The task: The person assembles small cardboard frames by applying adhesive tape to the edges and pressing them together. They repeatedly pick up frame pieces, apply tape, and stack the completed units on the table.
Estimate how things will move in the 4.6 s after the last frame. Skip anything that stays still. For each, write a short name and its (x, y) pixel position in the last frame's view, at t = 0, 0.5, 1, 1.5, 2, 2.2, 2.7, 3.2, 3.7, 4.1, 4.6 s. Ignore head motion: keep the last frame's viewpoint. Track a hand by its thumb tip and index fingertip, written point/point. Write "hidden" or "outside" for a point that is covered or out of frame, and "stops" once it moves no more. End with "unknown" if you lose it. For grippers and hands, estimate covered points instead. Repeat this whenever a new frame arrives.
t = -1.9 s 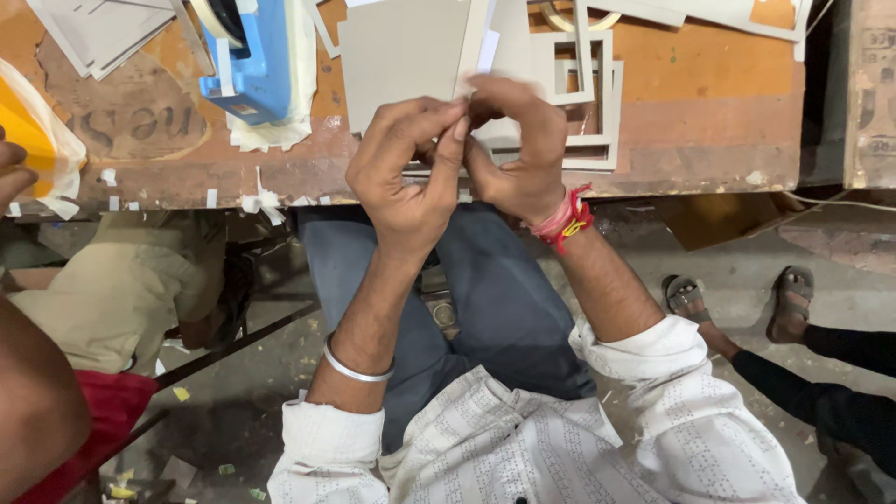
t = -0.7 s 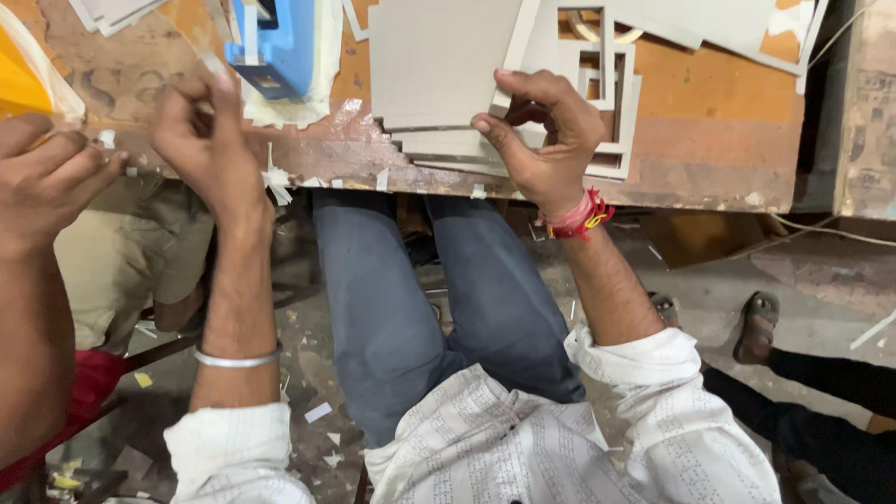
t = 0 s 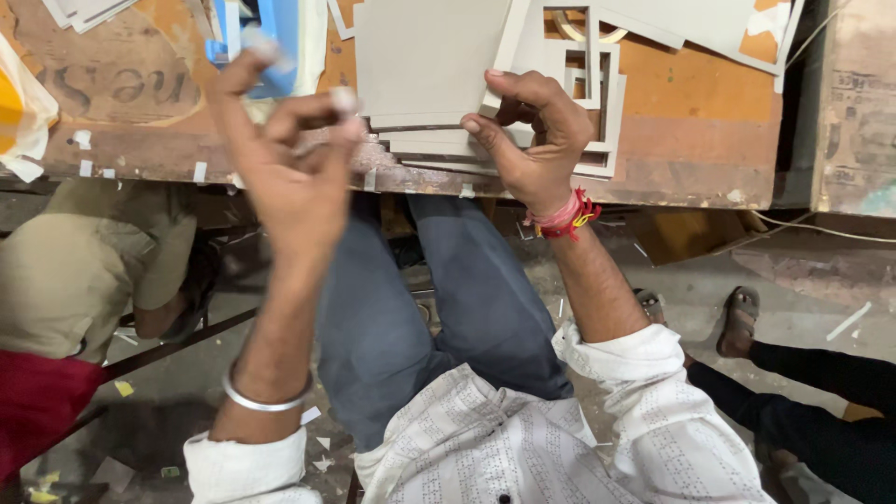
grey cardboard box frame with window: (437, 59) (456, 50) (463, 47) (464, 48) (476, 53) (476, 54) (464, 67) (453, 57) (403, 103) (440, 241) (471, 314)
small white tape strip: (343, 101) (491, 118) (494, 121) (489, 118) (491, 112) (491, 110) (493, 104) (470, 82) hidden hidden hidden
small white tape strip: (269, 53) hidden hidden hidden hidden hidden (407, 29) (390, 109) (376, 175) (366, 219) (377, 234)
left hand: (351, 123)/(261, 61) (477, 120)/outside (484, 91)/outside (480, 88)/(367, 4) (490, 91)/outside (492, 89)/outside (481, 129)/(396, 37) (463, 102)/(388, 25) (414, 161)/(332, 107) (444, 291)/(378, 224) (436, 292)/(370, 229)
right hand: (466, 120)/(494, 83) (481, 115)/(496, 74) (482, 119)/(491, 77) (478, 119)/(491, 78) (483, 115)/(514, 53) (487, 121)/(497, 64) (486, 105)/(487, 73) (463, 116)/(487, 52) (421, 210)/(423, 190) (470, 261)/(481, 212) (473, 276)/(475, 260)

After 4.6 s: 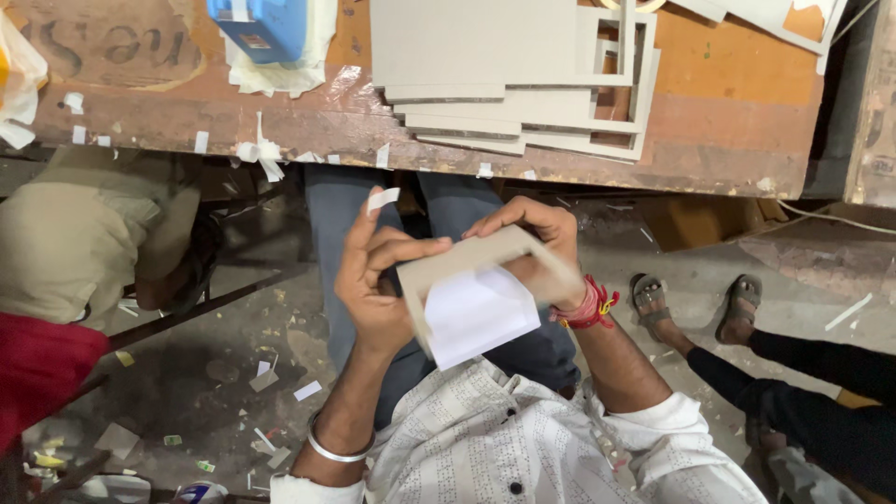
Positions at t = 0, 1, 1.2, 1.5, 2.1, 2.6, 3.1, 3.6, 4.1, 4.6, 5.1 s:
grey cardboard box frame with window: (479, 287) (508, 41) (486, 41) (513, 55) (515, 49) (511, 1) (511, 2) (502, 3) (502, 2) (488, 31) (486, 33)
small white tape strip: (382, 199) (334, 200) (348, 180) (420, 1) outside hidden hidden hidden hidden (365, 56) (459, 115)
left hand: (442, 263)/(374, 194) (415, 259)/(335, 205) (415, 231)/(339, 181) (460, 107)/(415, 20) (491, 96)/outside (466, 52)/outside (452, 51)/outside (447, 51)/outside (434, 41)/outside (437, 112)/(362, 62) (455, 111)/(459, 126)
right hand: (481, 247)/(483, 231) outside (543, 26)/(545, 1) (563, 16)/(560, 20) (552, 32)/(562, 33) (500, 67)/(511, 57) (495, 77)/(509, 66) (499, 80)/(509, 78) (506, 75)/(520, 83) (501, 110)/(522, 115) (500, 107)/(516, 107)

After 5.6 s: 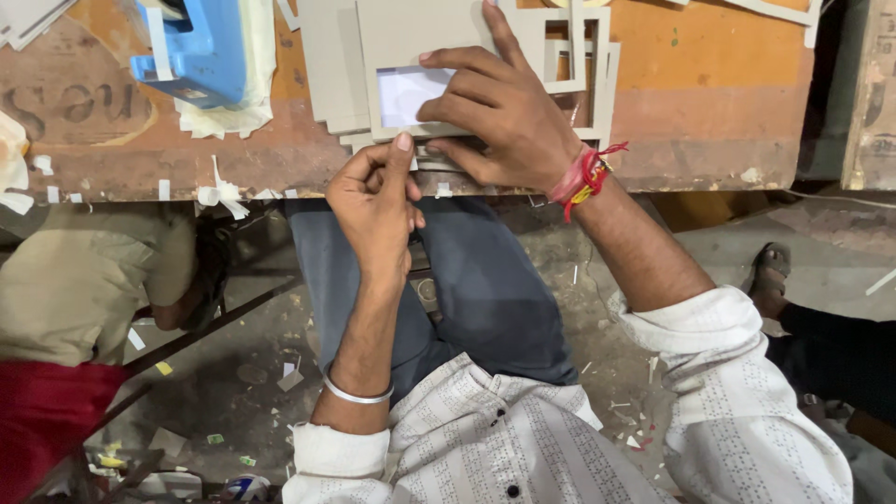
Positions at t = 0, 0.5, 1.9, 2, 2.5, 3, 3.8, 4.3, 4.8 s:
grey cardboard box frame with window: (426, 59) (428, 64) (359, 231) (366, 212) (404, 43) (412, 26) (409, 37) stops
small white tape strip: (409, 146) (406, 139) (411, 255) (418, 254) (391, 117) (407, 100) (387, 111) stops
left hand: (405, 141)/(414, 157) (408, 151)/(416, 156) (360, 227)/(352, 250) (345, 223)/(347, 242) (360, 129)/(309, 85) (363, 86)/(342, 50) (364, 93)/(342, 57) (358, 92)/(339, 53) (357, 88)/(336, 48)
right hand: (444, 140)/(439, 127) (436, 136)/(431, 124) (413, 289)/(409, 246) (409, 288)/(413, 249) (436, 145)/(425, 96) (501, 77)/(503, 40) (471, 115)/(483, 71) (471, 119)/(463, 97) (467, 118)/(462, 97)

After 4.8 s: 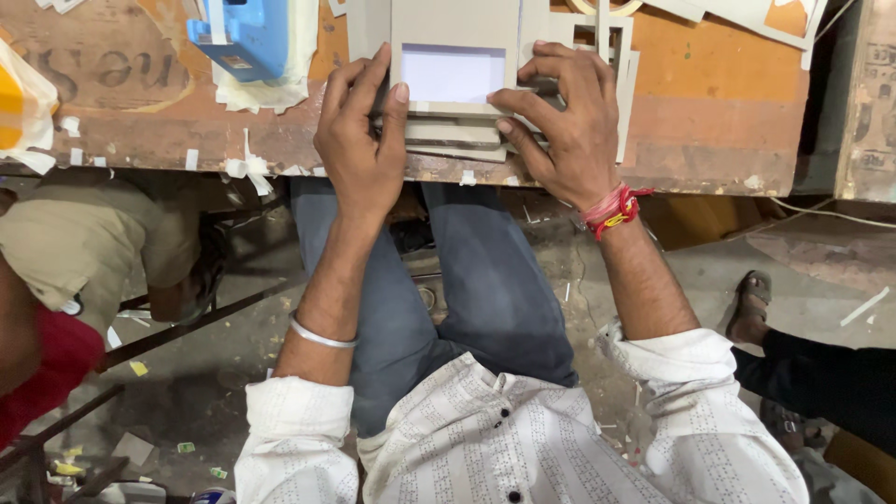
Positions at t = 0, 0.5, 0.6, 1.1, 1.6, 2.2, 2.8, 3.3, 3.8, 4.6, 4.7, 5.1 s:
grey cardboard box frame with window: (454, 42) (456, 39) (456, 39) (449, 44) (448, 66) (443, 81) (477, 77) (481, 83) (484, 84) (483, 56) (458, 41) (433, 24)
small white tape strip: (217, 21) outside outside (254, 70) (291, 134) (468, 149) (485, 140) (489, 150) (486, 148) hidden hidden hidden
small white tape strip: hidden hidden hidden hidden (220, 133) (401, 159) (421, 162) (423, 168) (405, 166) (368, 85) (352, 47) (361, 12)
left hand: (401, 85)/(387, 45) outside outside/(211, 13) (189, 29)/(125, 2) (302, 145)/(228, 140) (465, 155)/(411, 152) (475, 145)/(427, 164) (482, 159)/(432, 165) (455, 158)/(413, 156) (445, 106)/(364, 73) (420, 78)/(334, 38) (419, 75)/(366, 16)
right hand: (499, 122)/(498, 102) (500, 118)/(500, 97) (501, 119)/(501, 99) (495, 124)/(497, 104) (490, 144)/(487, 126) (490, 156)/(487, 142) (496, 164)/(502, 136) (492, 171)/(504, 141) (491, 171)/(500, 141) (484, 164)/(507, 133) (484, 162)/(508, 131) (492, 147)/(503, 123)

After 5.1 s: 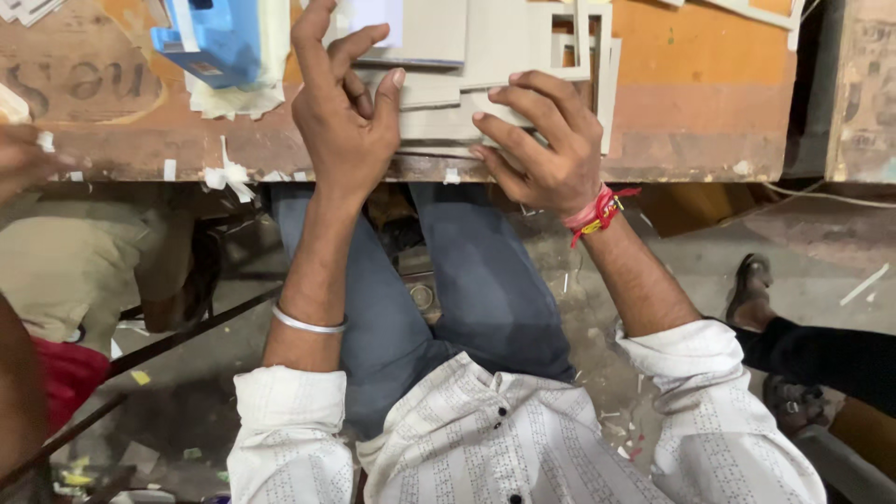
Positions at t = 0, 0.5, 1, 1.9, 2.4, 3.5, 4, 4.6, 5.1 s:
grey cardboard box frame with window: (406, 20) outside outside (408, 15) (406, 18) (407, 18) (402, 29) (411, 29) (405, 34)
small white tape strip: (330, 12) outside outside outside (312, 11) (320, 44) (211, 40) (390, 90) (406, 112)
left hand: (397, 73)/(334, 16) (392, 53)/outside (382, 53)/outside (372, 75)/(286, 0) (358, 83)/(298, 12) (366, 79)/(312, 38) (259, 67)/(224, 43) (400, 99)/(398, 98) (409, 92)/(413, 126)

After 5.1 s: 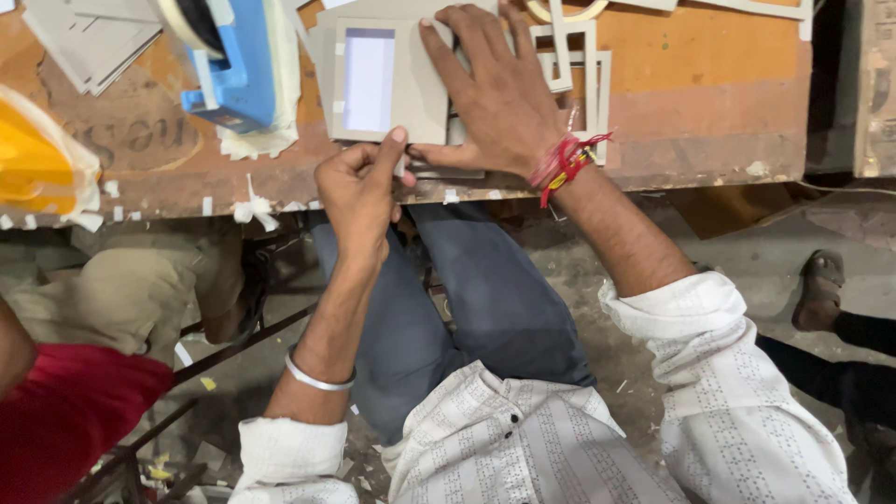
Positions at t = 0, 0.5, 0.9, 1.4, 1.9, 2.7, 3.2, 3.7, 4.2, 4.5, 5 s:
grey cardboard box frame with window: (392, 81) (388, 145) (389, 229) (414, 235) (433, 127) (405, 66) (402, 69) (399, 76) (403, 84) (405, 86) (396, 83)
small white tape strip: (399, 151) (409, 222) (418, 282) (435, 286) hidden hidden hidden hidden hidden hidden hidden
small white tape strip: hidden hidden hidden hidden hidden hidden hidden hidden (202, 73) (191, 58) (97, 85)
left hand: (400, 133)/(407, 163) (398, 193)/(406, 209) (404, 273)/(392, 267) (418, 289)/(404, 264) (376, 106)/(298, 50) (386, 138)/(370, 112) (384, 136)/(372, 117) (377, 137)/(370, 122) (212, 105)/(188, 90) (196, 79)/(200, 96) (164, 102)/(121, 96)
right hand: (415, 151)/(436, 26) (418, 207)/(419, 83) (426, 314)/(422, 189) (432, 311)/(460, 206) (419, 319)/(447, 237) (443, 132)/(433, 55) (443, 142)/(453, 81) (440, 148)/(458, 89) (432, 150)/(459, 97) stops

